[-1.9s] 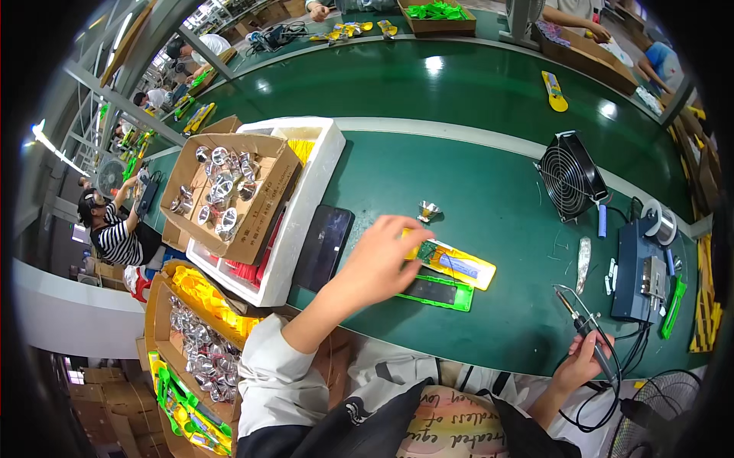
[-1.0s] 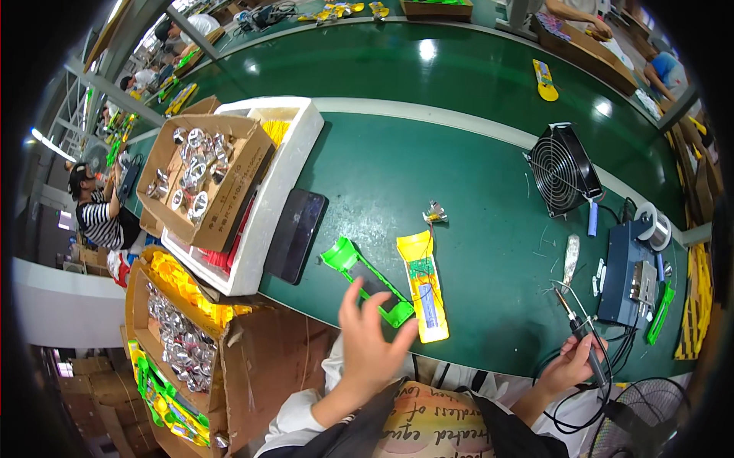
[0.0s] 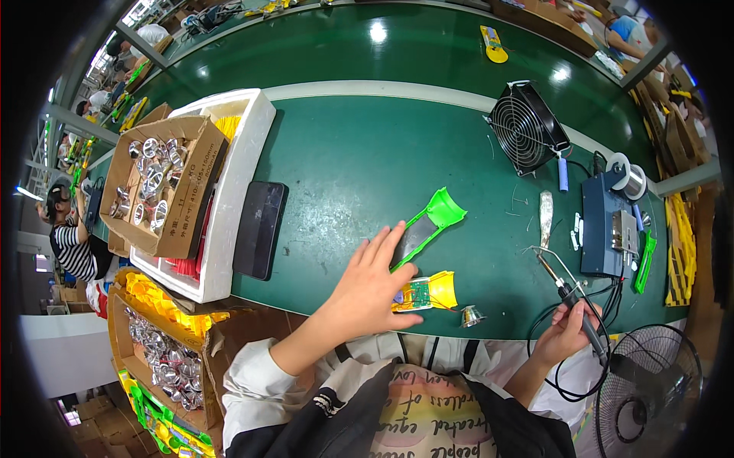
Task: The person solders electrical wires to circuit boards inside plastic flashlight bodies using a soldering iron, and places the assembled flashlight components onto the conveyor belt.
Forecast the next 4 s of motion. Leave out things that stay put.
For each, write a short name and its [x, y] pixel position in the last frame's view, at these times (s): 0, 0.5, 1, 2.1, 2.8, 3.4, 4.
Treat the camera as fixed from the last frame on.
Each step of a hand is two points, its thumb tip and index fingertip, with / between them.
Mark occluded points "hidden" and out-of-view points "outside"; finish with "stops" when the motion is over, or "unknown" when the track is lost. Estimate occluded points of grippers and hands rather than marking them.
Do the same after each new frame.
soldering iron: [572, 300] [556, 291] [545, 286] [530, 305] [485, 290] [477, 284] [479, 285]
yellow flashlight body: [415, 294] [364, 298] [324, 279] stops
green flashlight shell: [422, 232] [402, 256] [410, 265] [395, 279] stops
silver reflector with wires: [471, 316] [428, 327] [388, 336] stops
left hand: [409, 306]/[411, 272] [369, 314]/[377, 281] [423, 294]/[430, 247] [389, 292]/[389, 286] stops
right hand: [582, 303]/[581, 302] [563, 292]/[567, 290] [551, 285]/[556, 285] [539, 303]/[544, 298] [479, 294]/[491, 286] [472, 289]/[485, 280] [475, 289]/[486, 281]

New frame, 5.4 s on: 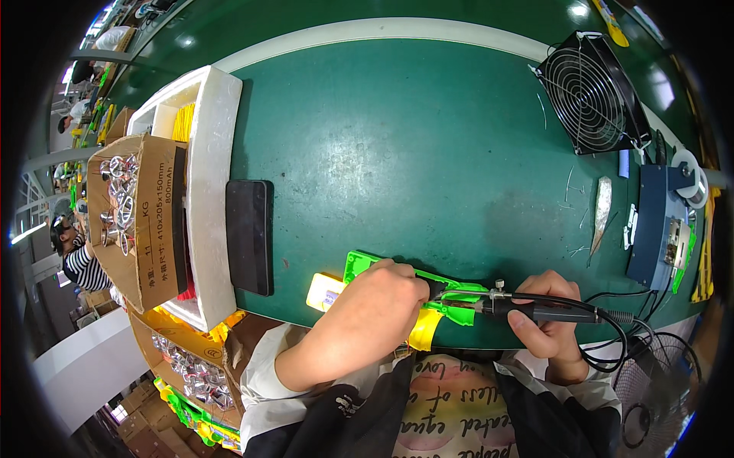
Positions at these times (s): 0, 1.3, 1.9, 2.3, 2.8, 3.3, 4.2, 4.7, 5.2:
soldering iron: [522, 309] [590, 294] [590, 297] [583, 308] [583, 304] [582, 307] [582, 314] [573, 325] [584, 318]
silver reflector with wires: hidden hidden [405, 353] [405, 353] [405, 353] [405, 353] [405, 353] [418, 350] [454, 363]
left hand: [412, 303]/[414, 301] [414, 301]/[414, 298] [411, 293]/[410, 289] [408, 296]/[409, 292] [410, 300]/[410, 293] [410, 297]/[406, 291] [302, 331]/[306, 336] [412, 350]/[416, 328] [455, 375]/[460, 337]
right hand: [511, 315]/[524, 302] [603, 298]/[603, 289] [600, 300]/[604, 295] [595, 311]/[599, 305] [595, 309]/[597, 302] [596, 311]/[596, 308] [594, 318]/[595, 313] [584, 330]/[588, 321] [595, 323]/[595, 316]

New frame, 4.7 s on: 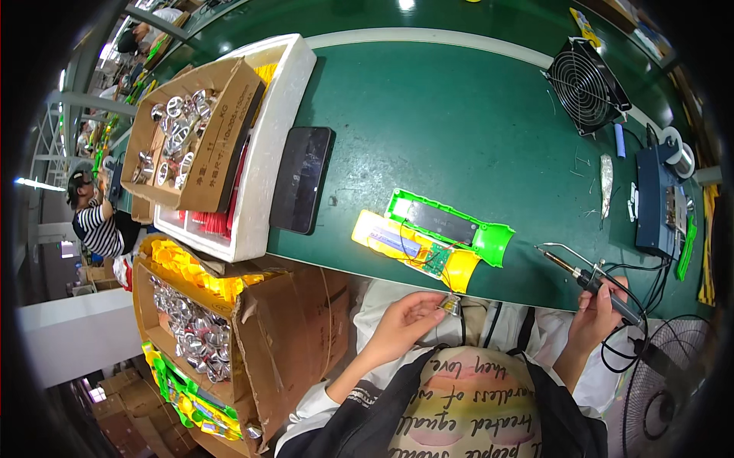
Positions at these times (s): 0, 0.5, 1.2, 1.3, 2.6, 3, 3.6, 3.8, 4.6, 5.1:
soldering iron: [594, 285] [603, 276] [607, 262] [602, 260] [603, 282] [601, 282] [615, 262] [608, 268] [622, 266] [633, 265]
yellow flashlight body: [415, 251] [415, 251] [415, 251] [415, 251] [455, 257] [449, 260] outside outside [317, 14] [317, 14]
green flashlight shell: [447, 226] [447, 226] [447, 226] [447, 226] [411, 254] [409, 257] outside outside [309, 10] [309, 10]
silver reflector with wires: [451, 305] [490, 308] [479, 306] [474, 308] [477, 306] [473, 306] outside outside outside outside
yellow flashlight body: outside outside outside outside outside outside outside outside outside [454, 173]
left hand: [439, 316]/[443, 297] [488, 330]/[491, 295] [457, 321]/[459, 302] [433, 311]/[431, 299] [402, 277]/[438, 242] [398, 270]/[425, 231] outside [346, 3]/[324, 4] outside [428, 209]/[420, 200]
right hand: [605, 286]/[607, 281] [614, 277]/[613, 274] [618, 261]/[614, 258] [617, 261]/[614, 256] [615, 284]/[613, 283] [614, 283]/[611, 283] [625, 268]/[624, 265] [616, 272]/[616, 269] [629, 269]/[625, 271] [642, 278]/[640, 276]

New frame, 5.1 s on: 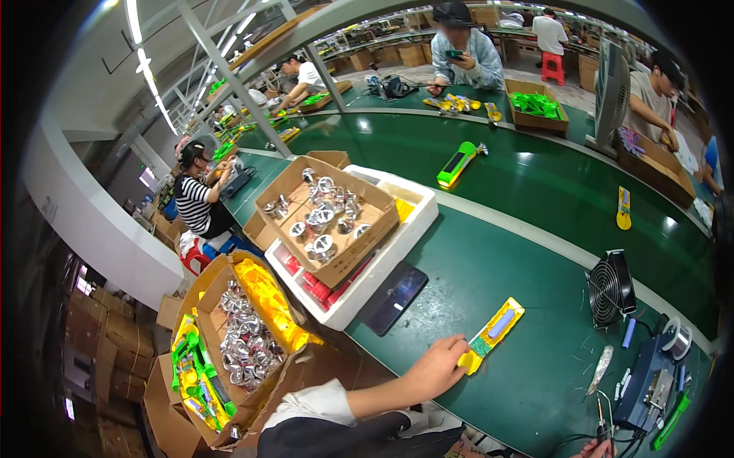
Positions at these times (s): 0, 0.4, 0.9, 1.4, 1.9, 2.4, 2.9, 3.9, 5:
soldering iron: [603, 432] [595, 433] [591, 441] [559, 416] [557, 413] [519, 401] [517, 393] [516, 392] [558, 415]
silver reflector with wires: hidden hidden [332, 196] [426, 366] [444, 371] [446, 373] [448, 376] [448, 377] hidden
left hand: [466, 351]/[464, 345] [351, 199]/[345, 194] [345, 201]/[349, 202] [444, 357]/[445, 354] [462, 369]/[461, 363] [465, 369]/[464, 363] [464, 372]/[464, 365] [463, 371]/[463, 366] [461, 381]/[466, 373]
right hand: [607, 442]/[608, 441] [599, 440]/[596, 441] [596, 445]/[597, 443] [564, 416]/[567, 419] [564, 411]/[568, 413] [518, 403]/[533, 406] [519, 392]/[530, 394] [517, 392]/[530, 396] [564, 414]/[568, 416]

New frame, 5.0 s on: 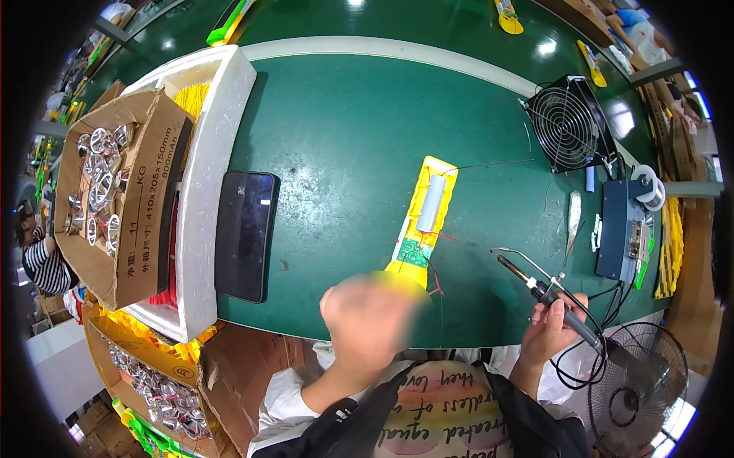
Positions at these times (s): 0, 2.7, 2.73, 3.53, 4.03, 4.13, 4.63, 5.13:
soldering iron: [550, 300] [508, 308] [509, 311] [523, 321] [555, 301] [562, 296] [558, 286] [581, 285]
yellow flashlight body: [423, 223] [423, 223] [423, 223] [423, 223] [439, 219] [443, 215] outside outside
silver reflector with wires: hidden hidden hidden [384, 308] [348, 161] [341, 130] [314, 16] [304, 3]
yellow flashlight body: [507, 16] [507, 16] [507, 16] [507, 16] [507, 16] [507, 16] [507, 16] outside
left hand: [406, 306]/[407, 297] [404, 294]/[401, 295] [404, 294]/[400, 295] [395, 286]/[394, 282] [429, 256]/[393, 222] [427, 243]/[397, 212] [356, 9]/[342, 2] [477, 11]/[459, 9]
right hand: [559, 300]/[562, 298] [509, 315]/[525, 304] [510, 317]/[527, 304] [532, 327]/[542, 315] [565, 305]/[568, 299] [570, 300]/[573, 295] [563, 290]/[566, 288] [587, 286]/[581, 284]

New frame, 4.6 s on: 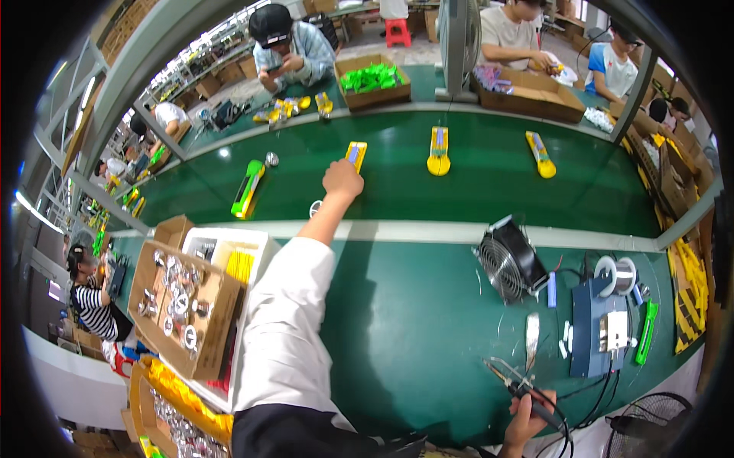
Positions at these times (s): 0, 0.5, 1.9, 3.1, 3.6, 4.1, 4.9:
soldering iron: [523, 393] [546, 388] [538, 398] [536, 401] [539, 404] [515, 403] [480, 420]
yellow flashlight body: [352, 164] [338, 168] stops
silver reflector with wires: [317, 210] [307, 198] stops
yellow flashlight body: [438, 151] [442, 143] [385, 367] stops
bunch of silver reflectors: hidden hidden [195, 288] [318, 320] [317, 327] stops
silver reflector with wires: hidden hidden hidden hidden [300, 314] [308, 397] [353, 410]
left hand: [357, 179]/[347, 172] [452, 154]/[439, 155] [212, 303]/[201, 275] [338, 323]/[312, 295] [301, 305]/[297, 302] [324, 381]/[324, 376] [367, 398]/[363, 397]
right hand: [527, 396]/[533, 393] [550, 389]/[548, 387] [542, 400]/[540, 398] [544, 404]/[545, 400] [547, 405]/[546, 403] [521, 402]/[526, 401] [485, 420]/[496, 416]

